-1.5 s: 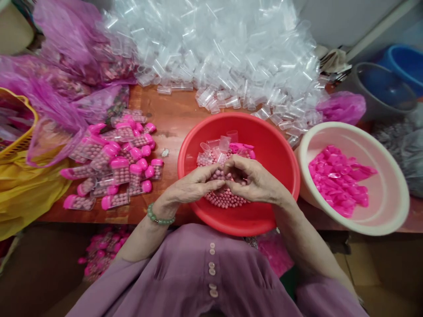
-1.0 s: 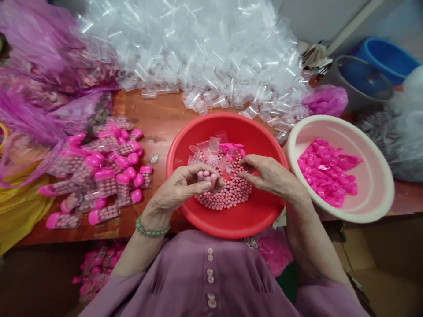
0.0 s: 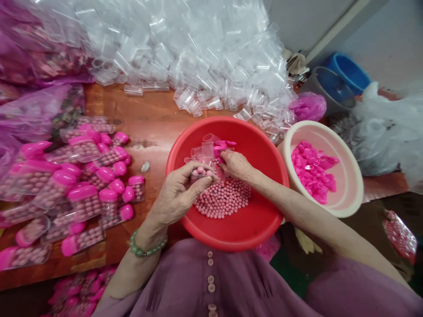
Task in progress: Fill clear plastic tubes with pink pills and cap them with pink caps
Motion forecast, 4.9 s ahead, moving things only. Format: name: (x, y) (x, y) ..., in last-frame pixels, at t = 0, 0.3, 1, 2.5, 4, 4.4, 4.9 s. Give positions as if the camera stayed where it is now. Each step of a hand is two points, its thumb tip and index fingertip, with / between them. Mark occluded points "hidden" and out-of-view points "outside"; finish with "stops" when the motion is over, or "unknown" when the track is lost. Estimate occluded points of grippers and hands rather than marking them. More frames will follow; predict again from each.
clear tube of pink pills: (200, 173) (196, 172) (211, 186) (207, 187) (205, 188) (205, 184) (200, 184)
pink cap: (221, 158) (230, 166) (225, 177) (210, 169) (220, 162) (210, 165) (204, 167)
left hand: (213, 177)/(214, 174) (214, 177)/(210, 169) (226, 190)/(227, 187) (204, 161)/(224, 174) (205, 162)/(222, 185) (204, 159)/(219, 179) (196, 154)/(214, 174)
right hand: (221, 163)/(221, 160) (227, 171)/(228, 168) (226, 182)/(221, 171) (200, 208)/(205, 160) (221, 167)/(214, 157) (209, 166)/(209, 156) (191, 202)/(198, 156)

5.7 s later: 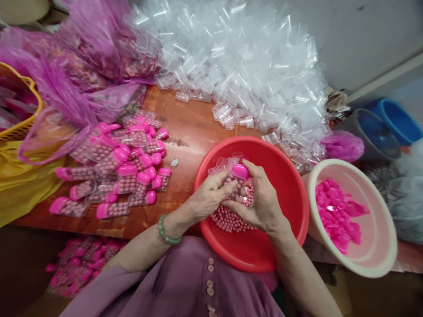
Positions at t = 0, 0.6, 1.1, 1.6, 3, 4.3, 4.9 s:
clear tube of pink pills: (232, 185) (233, 186) (234, 187) (233, 187) (166, 162) stops
pink cap: (240, 172) (241, 175) (240, 174) (239, 175) (173, 160) stops
red plastic basin: (251, 203) (251, 203) (251, 203) (251, 203) (251, 203) (247, 200) (252, 184)
left hand: (245, 183)/(250, 181) (244, 184)/(248, 184) (246, 182)/(250, 182) (246, 185)/(249, 182) (188, 168)/(188, 156) (212, 179)/(208, 163) (210, 186)/(206, 162)
right hand: (229, 194)/(242, 161) (246, 174)/(245, 169) (228, 191)/(242, 165) (229, 192)/(240, 165) (254, 191)/(250, 184) (249, 194)/(246, 191) (249, 202)/(249, 200)

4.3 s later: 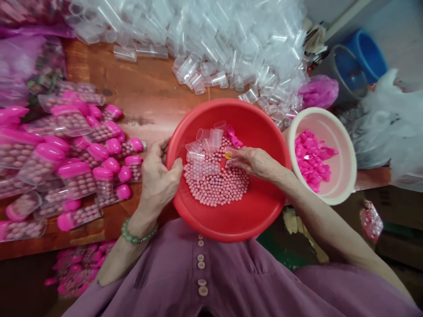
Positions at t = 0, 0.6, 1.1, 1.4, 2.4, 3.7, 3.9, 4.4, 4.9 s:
red plastic basin: (229, 169) (228, 151) (212, 147) (215, 150) stops
left hand: (185, 156)/(177, 138) (178, 166)/(160, 136) (157, 143)/(148, 124) (186, 155)/(184, 125) (199, 167)/(202, 168) (183, 148)/(198, 143) (183, 143)/(194, 140) (187, 133)/(190, 115) (191, 137)/(193, 125)
right hand: (232, 162)/(229, 159) (233, 170)/(233, 168) (233, 166)/(229, 166) (234, 161)/(230, 162) (228, 156)/(222, 155) unknown

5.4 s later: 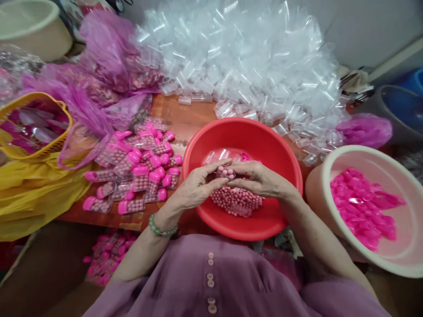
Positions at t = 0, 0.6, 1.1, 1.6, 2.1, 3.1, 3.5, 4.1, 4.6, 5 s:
clear tube of pink pills: (225, 173) (228, 175) (223, 171) (228, 178) (221, 169) (226, 182) (217, 173) (223, 179) (220, 174) (219, 174)
pink cap: hidden hidden hidden hidden (256, 165) (244, 176) (249, 169) (241, 175) (237, 170) (235, 169)
left hand: (231, 181)/(234, 160) (234, 182)/(236, 175) (234, 175)/(231, 171) (230, 175)/(232, 171) (226, 171)/(228, 165) (234, 186)/(240, 176) (229, 179)/(229, 172) (231, 184)/(233, 180) (231, 178)/(229, 172) (229, 177)/(228, 172)
right hand: (228, 184)/(224, 183) (226, 187)/(226, 174) (228, 182)/(239, 172) (252, 150)/(244, 160) (264, 172)/(258, 173) (247, 183)/(243, 174) (246, 175)/(247, 164) (237, 182)/(233, 165) (237, 176)/(233, 162) (235, 174)/(231, 165)

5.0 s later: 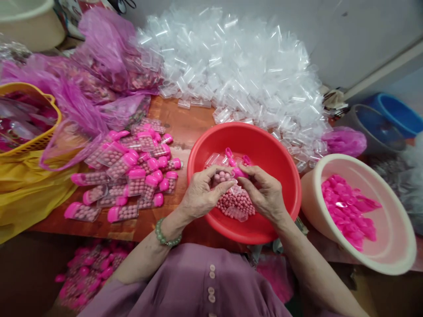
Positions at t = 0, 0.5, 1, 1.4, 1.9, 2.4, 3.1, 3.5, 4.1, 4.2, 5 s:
clear tube of pink pills: (223, 178) (226, 179) (231, 185) (228, 184) (230, 188) (244, 173) (232, 185) (221, 191) (177, 155) stops
pink cap: (239, 173) (232, 170) (237, 170) (230, 168) (233, 172) (255, 160) (237, 172) (211, 168) (177, 163) stops
left hand: (234, 181)/(232, 175) (240, 186)/(242, 179) (232, 185)/(237, 184) (231, 177)/(232, 183) (238, 175)/(238, 186) (225, 160)/(242, 170) (242, 153)/(245, 166) (214, 161)/(225, 187) (187, 168)/(185, 153) (202, 173)/(204, 161) (213, 174)/(218, 172)
right hand: (239, 178)/(235, 169) (234, 173)/(228, 164) (235, 171)/(233, 167) (212, 195)/(224, 157) (219, 191)/(227, 160) (234, 177)/(266, 144) (224, 190)/(233, 162) (211, 202)/(212, 165) (241, 166)/(239, 166) (235, 164)/(235, 164) (224, 174)/(224, 170)

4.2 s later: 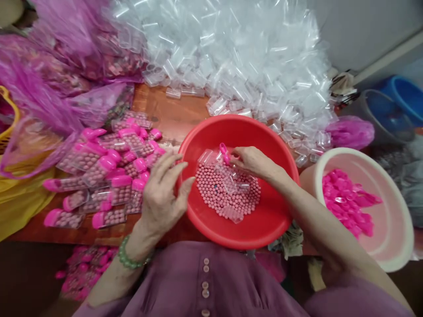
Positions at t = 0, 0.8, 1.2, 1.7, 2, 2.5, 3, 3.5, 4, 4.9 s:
clear tube of pink pills: hidden hidden (213, 153) (217, 170) (213, 190) (219, 188) (220, 179) (225, 183) (228, 187) (211, 178)
pink cap: hidden hidden hidden hidden hidden hidden hidden (259, 165) (259, 165) (247, 156)
left hand: (190, 177)/(191, 164) (203, 177)/(209, 175) (202, 178)/(208, 177) (202, 178)/(207, 177) (202, 178)/(207, 178) (216, 200)/(215, 174) (221, 189)/(228, 173) (228, 196)/(228, 185) (237, 201)/(233, 194) (219, 184)/(221, 176)
right hand: (230, 161)/(231, 160) (219, 172)/(219, 167) (212, 154)/(215, 150) (206, 174)/(211, 178) (203, 197)/(214, 199) (210, 181)/(216, 183) (223, 177)/(226, 188) (263, 175)/(261, 178) (279, 172)/(276, 173) (252, 158)/(249, 160)

